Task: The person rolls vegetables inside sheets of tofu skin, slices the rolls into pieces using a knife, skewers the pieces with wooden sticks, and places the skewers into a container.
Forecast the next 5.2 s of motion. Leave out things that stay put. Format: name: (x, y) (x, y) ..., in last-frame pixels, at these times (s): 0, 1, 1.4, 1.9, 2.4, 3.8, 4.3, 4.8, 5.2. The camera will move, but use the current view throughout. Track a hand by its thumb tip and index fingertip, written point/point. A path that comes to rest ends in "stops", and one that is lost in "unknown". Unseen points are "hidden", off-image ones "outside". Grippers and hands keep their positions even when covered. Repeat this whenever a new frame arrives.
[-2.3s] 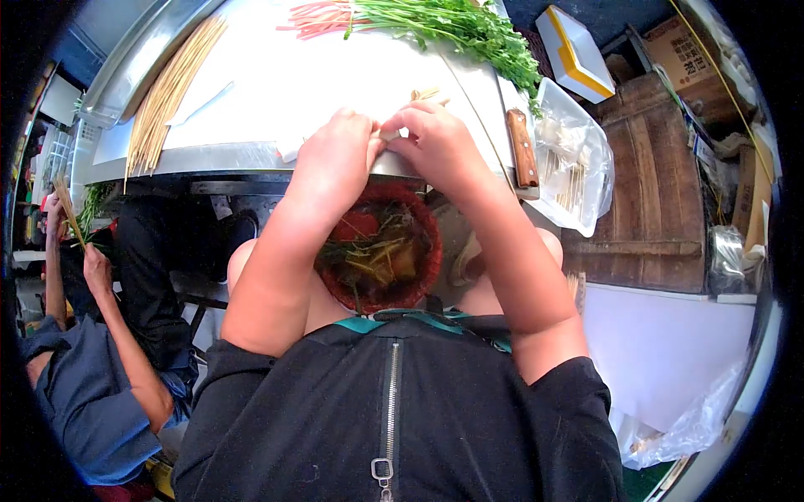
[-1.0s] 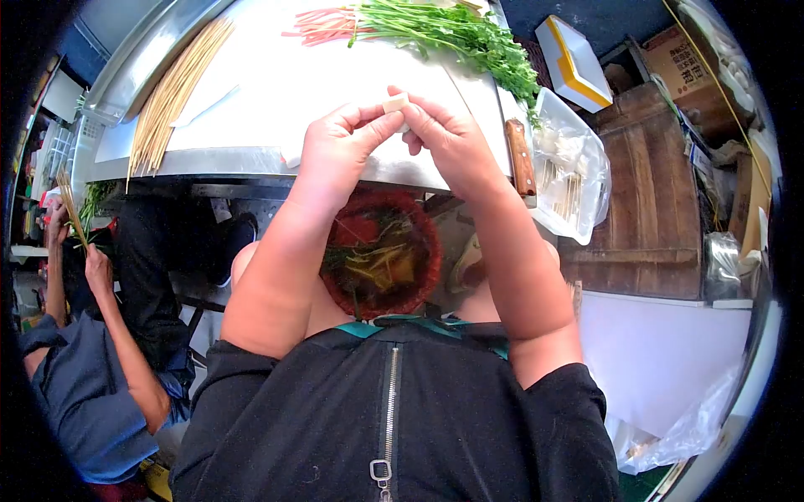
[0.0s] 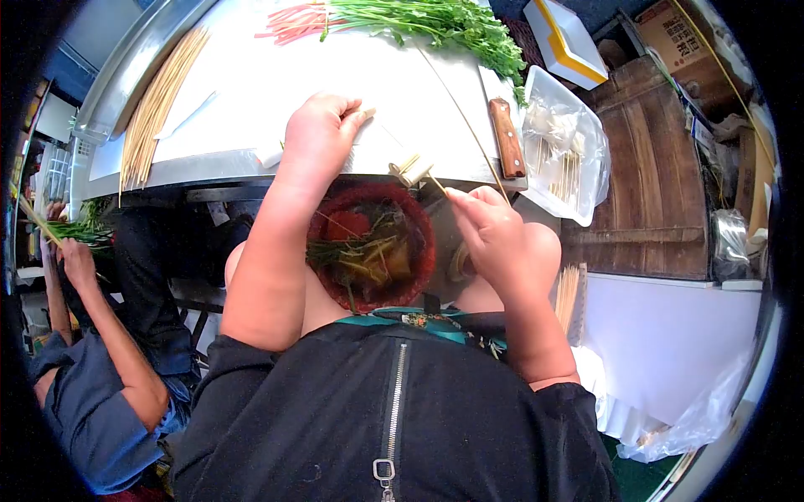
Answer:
wooden skewer with tofu skin rolls: (413, 172) (410, 90) (400, 87) stops
small tofu skin roll: (366, 113) (396, 79) stops
small tofu skin roll: (268, 156) (268, 156) (265, 158) (326, 101) (335, 132) (340, 141) (338, 144) (333, 144) (340, 131)
left hand: (362, 115)/(357, 104) (367, 115)/(376, 88) (392, 200)/(416, 175) (276, 81)/(278, 62) (334, 143)/(333, 127) (337, 154)/(329, 143) (330, 161)/(331, 125) (333, 162)/(323, 123) (336, 142)/(328, 129)
right hand: (457, 210)/(449, 193) (437, 116)/(434, 102) (277, 153)/(268, 135) (339, 102)/(337, 89) (352, 134)/(341, 108) (352, 155)/(339, 123) (354, 152)/(347, 128) (346, 148)/(343, 137) (348, 136)/(343, 111)

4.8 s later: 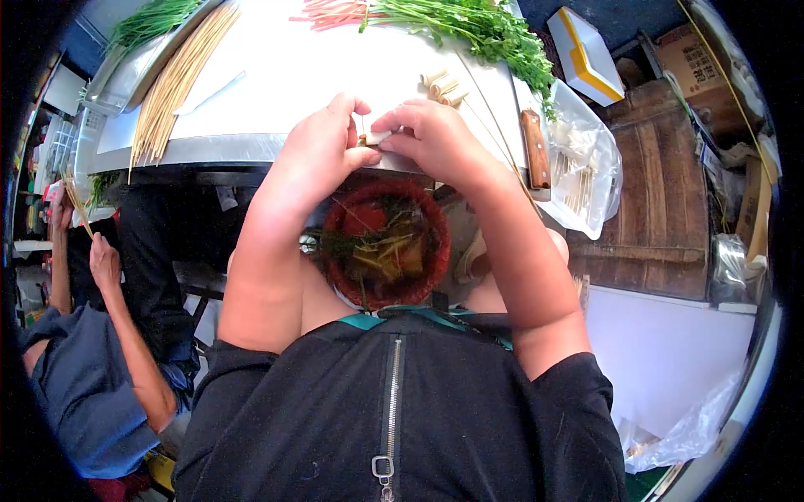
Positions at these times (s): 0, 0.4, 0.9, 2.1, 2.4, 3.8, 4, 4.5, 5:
wooden skewer with tofu skin rolls: (445, 89) (445, 89) (445, 89) (445, 89) hidden (410, 156) (409, 156) (388, 127) (381, 106)
small tofu skin roll: (435, 78) (435, 78) (435, 78) hidden hidden (393, 142) (394, 142) (375, 116) (375, 97)
small tofu skin roll: (373, 138) (382, 125) (374, 142) (358, 92) (353, 70) (370, 97) (370, 98) (367, 105) (371, 83)
single wooden skewer: (496, 124) (496, 124) (496, 124) (496, 124) (496, 124) (496, 124) (496, 124) (496, 124) (468, 81)
left hand: (370, 156)/(364, 115) (376, 136)/(367, 122) (370, 153)/(361, 124) (356, 102)/(351, 79) (344, 88)/(333, 76) (364, 99)/(354, 89) (364, 101)/(354, 90) (359, 101)/(357, 92) (354, 73)/(369, 71)
right hand: (385, 144)/(382, 131) (388, 132)/(385, 105) (386, 144)/(382, 132) (381, 107)/(375, 94) (366, 78)/(364, 62) (457, 198)/(446, 180) (454, 197)/(446, 181) (427, 158)/(422, 146) (465, 111)/(470, 109)

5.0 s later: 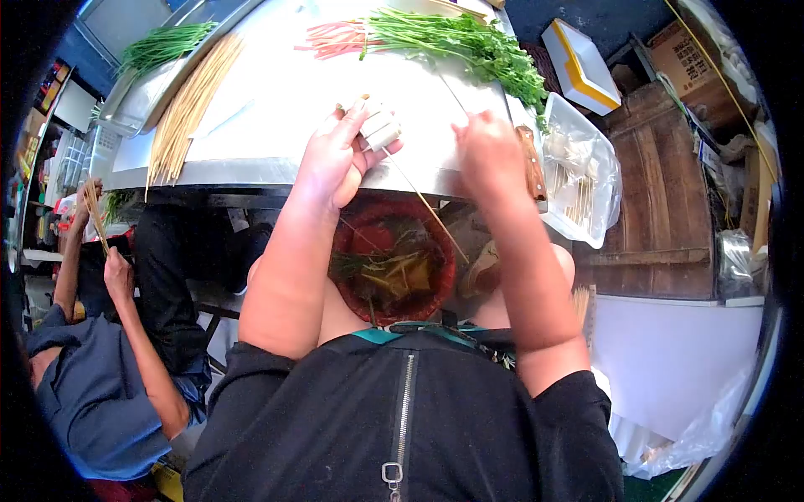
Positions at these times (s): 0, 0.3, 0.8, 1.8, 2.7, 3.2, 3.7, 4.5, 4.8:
wooden skewer with tofu skin rolls: (381, 131) (367, 129) (352, 123) (377, 128) (550, 260) (549, 246) (588, 242) (586, 174) (567, 150)
small tofu skin roll: (376, 122) (363, 118) (348, 114) (369, 116) (560, 243) (551, 229) (587, 227) (583, 167) hidden
small tofu skin roll: (369, 110) (358, 105) (344, 105) (361, 108) (555, 214) (547, 202) (590, 208) (584, 161) hidden
single wooden skewer: (460, 103) (468, 123) (429, 195) (418, 176) (566, 298) (565, 284) (600, 279) (594, 191) (573, 166)
left hand: (355, 101)/(369, 98) (343, 93)/(366, 92) (335, 97)/(351, 91) (389, 122)/(379, 99) (582, 210)/(578, 174) (565, 201)/(558, 179) (605, 212)/(589, 171) (577, 173)/(575, 160) (592, 182)/(579, 158)
right hand: (459, 131)/(464, 129) (491, 141)/(488, 144) (450, 221)/(442, 200) (441, 214)/(432, 193) (543, 303)/(539, 280) (547, 269)/(541, 257) (576, 302)/(583, 277) (579, 199)/(574, 196) (562, 171)/(558, 166)

